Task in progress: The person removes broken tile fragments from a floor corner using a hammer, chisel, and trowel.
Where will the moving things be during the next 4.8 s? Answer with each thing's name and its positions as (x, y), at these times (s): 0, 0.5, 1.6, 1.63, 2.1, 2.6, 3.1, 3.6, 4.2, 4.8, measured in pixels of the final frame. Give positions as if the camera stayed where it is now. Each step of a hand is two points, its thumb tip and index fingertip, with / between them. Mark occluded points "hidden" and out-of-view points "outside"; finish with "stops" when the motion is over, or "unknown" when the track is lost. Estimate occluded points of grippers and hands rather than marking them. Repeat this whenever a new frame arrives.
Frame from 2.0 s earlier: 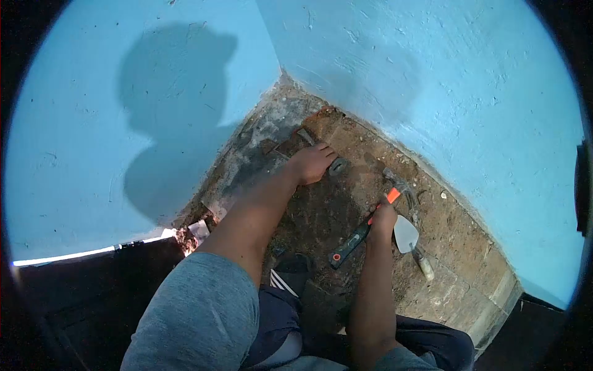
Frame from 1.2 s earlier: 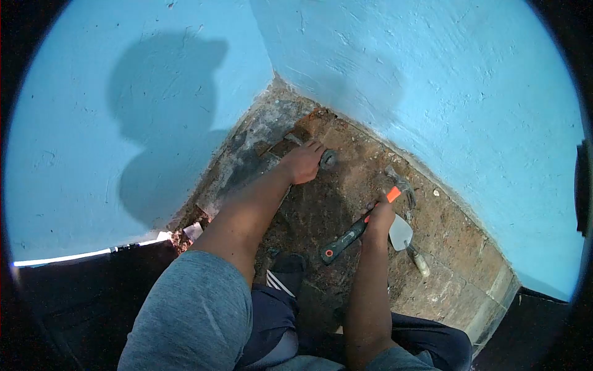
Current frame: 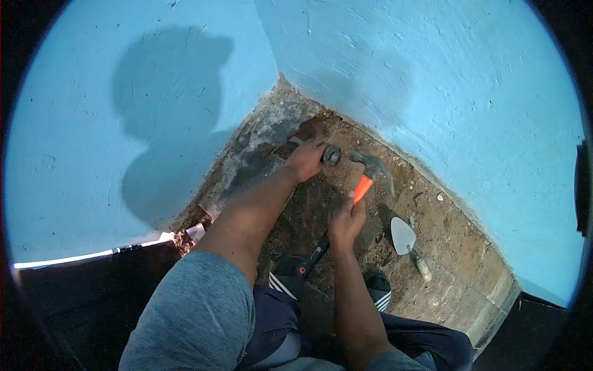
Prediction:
claw hammer with orange and black handle: (345, 215) (351, 212) (342, 216) (345, 215) (349, 213) (369, 219) (367, 216) (377, 214) (346, 215) (366, 217)
chisel with round hand guard: (312, 148) (312, 147) (314, 147) (314, 147) (316, 149) (324, 154) (318, 152) stops
left hand: (320, 162)/(327, 146) (318, 163)/(324, 147) (321, 161)/(324, 147) (320, 160)/(324, 147) (322, 162)/(329, 148) (330, 166)/(339, 155) (323, 167)/(333, 152) (321, 164)/(331, 143) (322, 165)/(331, 146) (321, 167)/(333, 151)
right hand: (350, 195)/(345, 202) (360, 192)/(353, 198) (346, 197)/(340, 205) (352, 196)/(346, 204) (353, 194)/(354, 203) (384, 193)/(374, 201) (381, 191)/(370, 201) (395, 188)/(383, 199) (353, 195)/(345, 208) (382, 193)/(370, 202)

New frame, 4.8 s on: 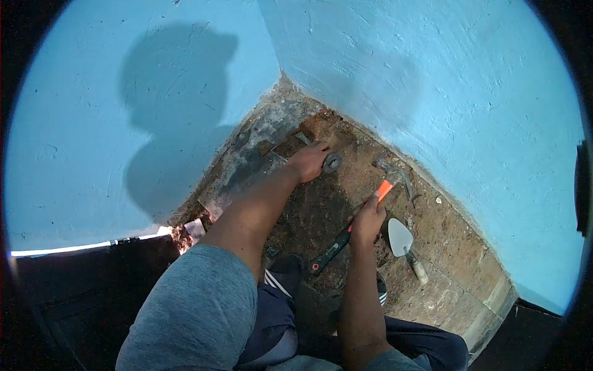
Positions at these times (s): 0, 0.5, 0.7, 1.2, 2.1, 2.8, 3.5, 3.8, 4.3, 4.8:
claw hammer with orange and black handle: (362, 217) (368, 215) (386, 220) (318, 230) (376, 216) (415, 213) (410, 215) (362, 201) (378, 211) (389, 215)
chisel with round hand guard: (316, 150) (312, 156) (314, 152) (312, 154) (328, 145) stops
left hand: (320, 166)/(332, 150) (311, 174)/(324, 156) (312, 164)/(328, 151) (313, 162)/(327, 150) (334, 161)/(346, 143) (342, 146)/(343, 141) (335, 153)/(341, 142) (336, 154)/(339, 142) (332, 155)/(342, 146) (337, 148)/(341, 143)
right hand: (379, 193)/(367, 202) (390, 192)/(376, 201) (415, 211)/(399, 207) (327, 209)/(322, 214) (395, 196)/(383, 203) (440, 205)/(426, 204) (432, 198)/(419, 204) (366, 181)/(358, 192) (395, 190)/(388, 194) (411, 202)/(409, 202)

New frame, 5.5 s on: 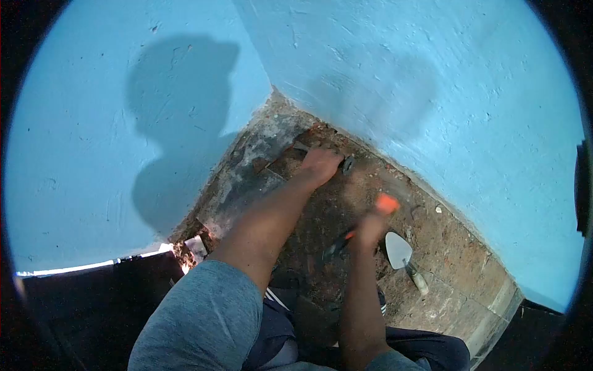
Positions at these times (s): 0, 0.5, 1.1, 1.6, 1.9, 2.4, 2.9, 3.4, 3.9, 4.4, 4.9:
claw hammer with orange and black handle: (363, 225) (407, 232) (392, 232) (360, 233) (340, 228) (353, 231) (351, 229) (337, 228) (344, 231) (361, 237) (357, 237)
chisel with round hand guard: (322, 156) (320, 157) (320, 157) (319, 158) (319, 157) (315, 158) (306, 155) (283, 161) (294, 171) (332, 159) (319, 145)
left hand: (332, 163)/(334, 162) (331, 165)/(333, 165) (331, 168)/(331, 165) (328, 167)/(331, 163) (327, 167)/(328, 167) (324, 167)/(324, 167) (315, 165)/(314, 167) (290, 165)/(296, 154) (300, 179)/(298, 176) (335, 171)/(348, 163) (323, 153)/(329, 134)
right hand: (383, 205)/(373, 208) (434, 221)/(422, 221) (416, 222)/(408, 222) (377, 211)/(369, 215) (358, 210)/(352, 213) (375, 214)/(365, 214) (373, 214)/(362, 217) (345, 203)/(339, 211) (353, 206)/(347, 212) (372, 213)/(364, 220) (369, 212)/(361, 219)

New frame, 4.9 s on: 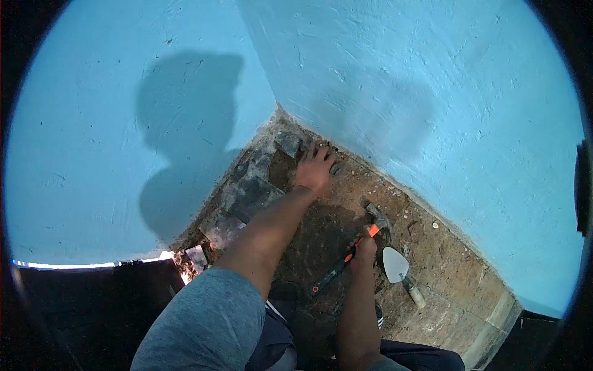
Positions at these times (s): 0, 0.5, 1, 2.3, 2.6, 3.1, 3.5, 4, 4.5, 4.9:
claw hammer with orange and black handle: (355, 251) (371, 247) (379, 236) stops
chisel with round hand guard: (321, 162) (314, 176) (331, 191) (251, 219) (205, 265) outside outside outside outside outside
pointed trowel with pale handle: (402, 276) (402, 276) (402, 276) (321, 161) (319, 163) (316, 165) (337, 179) (318, 158) (313, 165) (271, 180)
triangular grey tile fragment: (289, 144) (289, 144) (289, 144) (289, 144) (289, 144) (279, 153) (201, 291) stops
small reddish tile fragment: hidden hidden hidden (300, 137) (300, 137) (300, 137) (300, 137) (300, 137) (300, 140) (254, 211)
left hand: (324, 171)/(331, 152) (322, 199)/(334, 179) (343, 201)/(360, 182) (266, 228)/(263, 213) (219, 275)/(215, 244) outside/(214, 364) outside outside outside/(222, 355) outside/(222, 358)
right hand: (367, 228)/(359, 235) (390, 221)/(392, 220) (414, 203)/(416, 204) (332, 176)/(340, 170) (331, 179)/(341, 174) (334, 188)/(338, 175) (346, 194)/(351, 190) (328, 174)/(334, 171) (322, 186)/(330, 176) (299, 203)/(304, 190)

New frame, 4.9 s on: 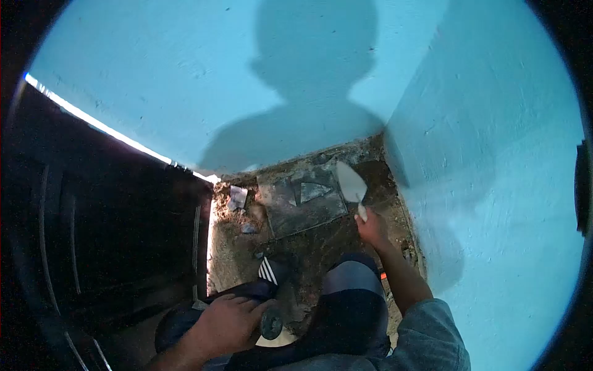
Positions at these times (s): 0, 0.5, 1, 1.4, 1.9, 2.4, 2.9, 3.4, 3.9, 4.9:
chisel with round hand guard: (239, 316) (246, 332) (252, 334) (254, 330) (250, 331) (243, 330) (255, 324) (251, 310) (261, 313) (250, 319)
pointed trowel with pale handle: (354, 191) (330, 188) (281, 209) (266, 210) (241, 247) (254, 251) (295, 216) (393, 210) (397, 204) (397, 182)
small reddish tile fragment: (313, 196) (244, 217) stops
left hand: (258, 330)/(272, 303) (271, 347)/(288, 322) (284, 353)/(300, 327) (285, 346)/(298, 325) (281, 348)/(293, 329) (279, 344)/(285, 327) (284, 344)/(302, 318) (273, 323)/(284, 301) (283, 326)/(296, 302) (274, 330)/(285, 309)
right hand: (357, 218)/(364, 211) (322, 208)/(331, 203) (283, 235)/(292, 227) (274, 236)/(280, 222) (261, 257)/(258, 249) (280, 255)/(264, 246) (316, 234)/(315, 224) (392, 224)/(397, 225) (397, 229)/(404, 221) (404, 200)/(404, 191)

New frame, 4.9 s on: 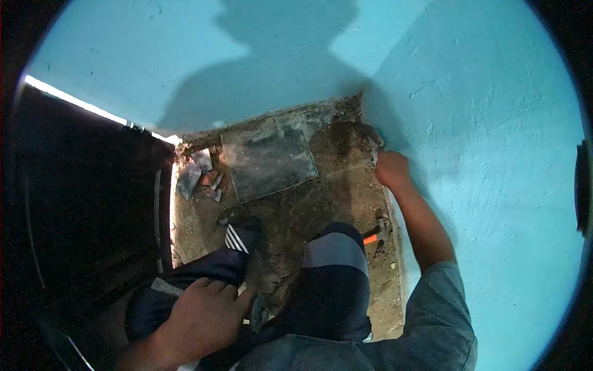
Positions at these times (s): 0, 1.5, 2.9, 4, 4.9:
claw hammer with orange and black handle: (369, 240) (369, 240) (369, 240) (369, 240) (358, 247)
chisel with round hand guard: (208, 301) (215, 284) (214, 284) (228, 276) (372, 124)
pointed trowel with pale handle: (374, 145) (362, 173) (366, 175) (326, 226) (387, 300)
left hand: (236, 315)/(248, 288) (243, 300)/(254, 270) (240, 297)/(253, 273) (253, 293)/(269, 266) (394, 122)/(380, 119)
right hand: (382, 165)/(382, 155) (363, 191)/(360, 194) (368, 187)/(363, 190) (353, 257)/(349, 257) (359, 242)/(364, 245)

